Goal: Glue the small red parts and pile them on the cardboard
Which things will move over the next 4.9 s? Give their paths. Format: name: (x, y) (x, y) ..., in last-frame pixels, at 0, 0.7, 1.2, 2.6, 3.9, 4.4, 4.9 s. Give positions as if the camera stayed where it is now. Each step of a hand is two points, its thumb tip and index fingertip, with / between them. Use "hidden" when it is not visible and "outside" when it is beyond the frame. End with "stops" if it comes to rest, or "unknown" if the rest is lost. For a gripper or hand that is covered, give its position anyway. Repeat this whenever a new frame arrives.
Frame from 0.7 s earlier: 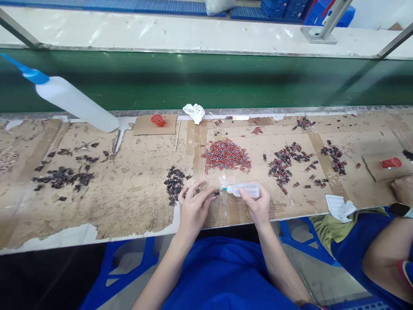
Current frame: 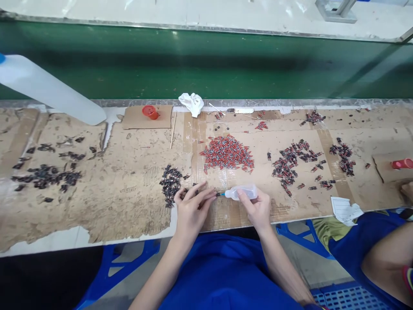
small clear glue bottle with teal nozzle: (242, 194) (242, 194) (249, 191) (245, 184) stops
small black plastic part: (217, 195) (218, 195) (215, 195) (198, 190) (227, 201) (231, 200) (254, 199)
small red part: hidden hidden hidden (200, 189) (229, 200) (233, 199) (255, 199)
left hand: (212, 194)/(216, 195) (212, 194)/(216, 195) (209, 194)/(214, 193) (197, 196)/(200, 190) (225, 204)/(225, 202) (229, 202)/(228, 199) (250, 201)/(250, 198)
right hand: (237, 191)/(235, 193) (238, 191)/(235, 194) (244, 191)/(246, 186) (198, 188)/(200, 188) unknown

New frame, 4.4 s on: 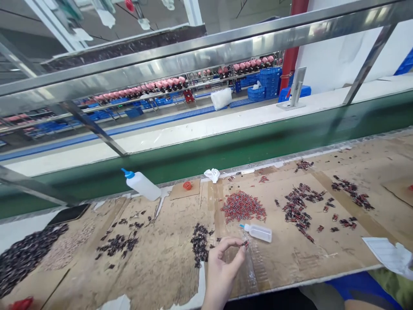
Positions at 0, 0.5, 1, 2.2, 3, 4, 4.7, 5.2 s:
small clear glue bottle with teal nozzle: (259, 232) (259, 232) (259, 232) (261, 228) (253, 232) (253, 230) (242, 239) (232, 247)
small black plastic part: (246, 244) (261, 237) (293, 213) hidden hidden hidden hidden hidden
small red part: (247, 243) (263, 236) (293, 212) hidden hidden hidden hidden hidden
small black plastic part: hidden hidden hidden (237, 240) (238, 241) (237, 240) (212, 243) (212, 235)
left hand: (243, 245)/(243, 245) (258, 238)/(259, 237) (236, 227)/(237, 215) (232, 242)/(238, 238) (233, 241)/(236, 239) (232, 241)/(237, 238) (205, 246)/(213, 243) (207, 239)/(211, 235)

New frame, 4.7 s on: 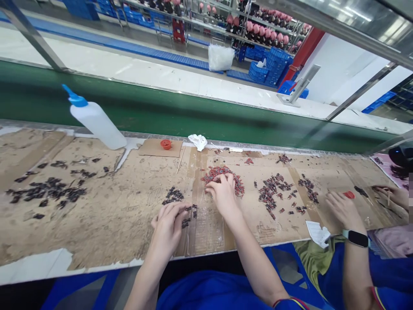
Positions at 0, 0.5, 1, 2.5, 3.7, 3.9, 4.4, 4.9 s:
small clear glue bottle with teal nozzle: (232, 211) (224, 217) (224, 217) (216, 229) (255, 209) (244, 205) (232, 201) (233, 201)
small black plastic part: (190, 208) (193, 201) (207, 204) hidden hidden hidden hidden hidden
small red part: hidden (204, 185) (209, 202) hidden hidden hidden hidden hidden
left hand: (183, 210)/(190, 209) (188, 204)/(192, 201) (204, 206)/(208, 203) (202, 191)/(209, 190) (211, 208)/(213, 210) (211, 211)/(213, 205) (208, 207)/(212, 198) (208, 207)/(210, 203)
right hand: (207, 187)/(204, 189) (203, 188)/(201, 190) (208, 202)/(208, 203) (209, 237)/(212, 221) (251, 205)/(247, 206) (240, 201)/(238, 206) (229, 198)/(228, 206) (229, 198)/(229, 205)

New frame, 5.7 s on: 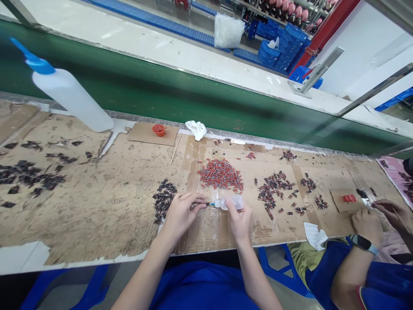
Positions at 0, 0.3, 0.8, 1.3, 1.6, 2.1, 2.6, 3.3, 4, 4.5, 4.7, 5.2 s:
small clear glue bottle with teal nozzle: (230, 203) (235, 204) (235, 215) (235, 215) (235, 215) (235, 215) (235, 215) (235, 215) (249, 211) (263, 213) (257, 213) (242, 210)
small black plastic part: (208, 204) (207, 204) (191, 199) (196, 193) (203, 196) (211, 197) (215, 201) (260, 195) hidden hidden hidden hidden
small red part: hidden hidden (202, 184) (199, 191) (205, 195) (213, 196) (217, 200) (261, 194) hidden hidden hidden hidden
left hand: (204, 203)/(205, 201) (203, 202)/(207, 201) (185, 201)/(189, 199) (192, 197)/(197, 193) (199, 198)/(203, 195) (208, 200)/(212, 197) (214, 203)/(216, 198) (217, 204)/(218, 189) (183, 213)/(192, 210) (198, 211)/(205, 211) (206, 207)/(212, 209) (201, 210)/(207, 207)
right hand: (227, 198)/(225, 204) (233, 200)/(236, 197) (206, 185)/(204, 187) (203, 193)/(196, 190) (206, 195)/(203, 194) (214, 198)/(211, 198) (218, 203)/(213, 202) (260, 199)/(259, 196) (242, 208)/(243, 202) (258, 205)/(251, 203) (252, 203)/(247, 203) (234, 201)/(232, 208)

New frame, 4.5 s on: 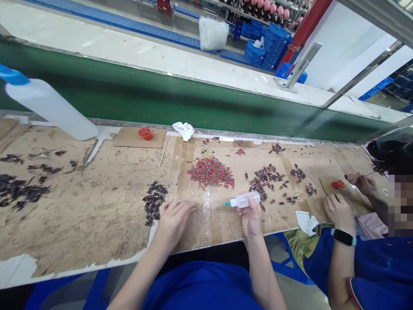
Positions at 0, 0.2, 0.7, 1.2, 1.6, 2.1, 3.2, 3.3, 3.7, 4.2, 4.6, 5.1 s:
small clear glue bottle with teal nozzle: (246, 200) (240, 200) (225, 198) (220, 196) (219, 197) (222, 196) (240, 195) (247, 206) stops
small black plastic part: hidden hidden (199, 204) (200, 205) (200, 204) (200, 203) (198, 201) (198, 202) (198, 203) (204, 193) (207, 197) (211, 200)
small red part: hidden hidden hidden hidden hidden hidden hidden hidden hidden (205, 189) (209, 195) (212, 198)
left hand: (189, 208)/(196, 208) (197, 204)/(204, 206) (193, 207)/(198, 203) (195, 206)/(197, 201) (195, 205)/(197, 204) (195, 205)/(198, 204) (196, 203)/(200, 201) (195, 202)/(200, 202) (193, 201)/(198, 204) (201, 196)/(204, 193) (205, 198)/(208, 197) (212, 204)/(212, 199)
right hand: (247, 196)/(242, 196) (242, 195)/(237, 196) (223, 194)/(223, 202) (219, 194)/(219, 201) (218, 194)/(219, 201) (221, 194)/(221, 199) (235, 192)/(243, 186) (225, 189)/(225, 185) (200, 185)/(200, 189) (206, 187)/(208, 191) (209, 194)/(211, 196) (214, 198)/(215, 202)

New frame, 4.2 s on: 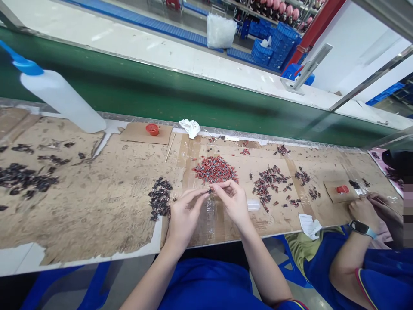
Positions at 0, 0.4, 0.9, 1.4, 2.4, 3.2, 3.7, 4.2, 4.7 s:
small clear glue bottle with teal nozzle: (251, 205) (251, 205) (251, 205) (251, 205) (251, 205) (239, 199) (233, 204) stops
small black plastic part: (210, 191) (214, 196) (217, 199) (221, 203) hidden hidden hidden hidden hidden
small red part: (212, 188) (215, 194) (219, 197) (223, 202) hidden hidden hidden hidden hidden
left hand: (207, 194)/(210, 192) (212, 196)/(214, 195) (219, 203)/(219, 198) (220, 205)/(221, 202) (180, 189)/(188, 189) (202, 203)/(208, 202) (204, 204)/(208, 197) (204, 203)/(206, 201) (204, 203)/(206, 201)
right hand: (213, 186)/(214, 189) (215, 192)/(217, 195) (220, 197)/(221, 201) (224, 204)/(224, 204) (256, 197)/(260, 189) (236, 198)/(234, 195) (228, 200)/(227, 203) stops

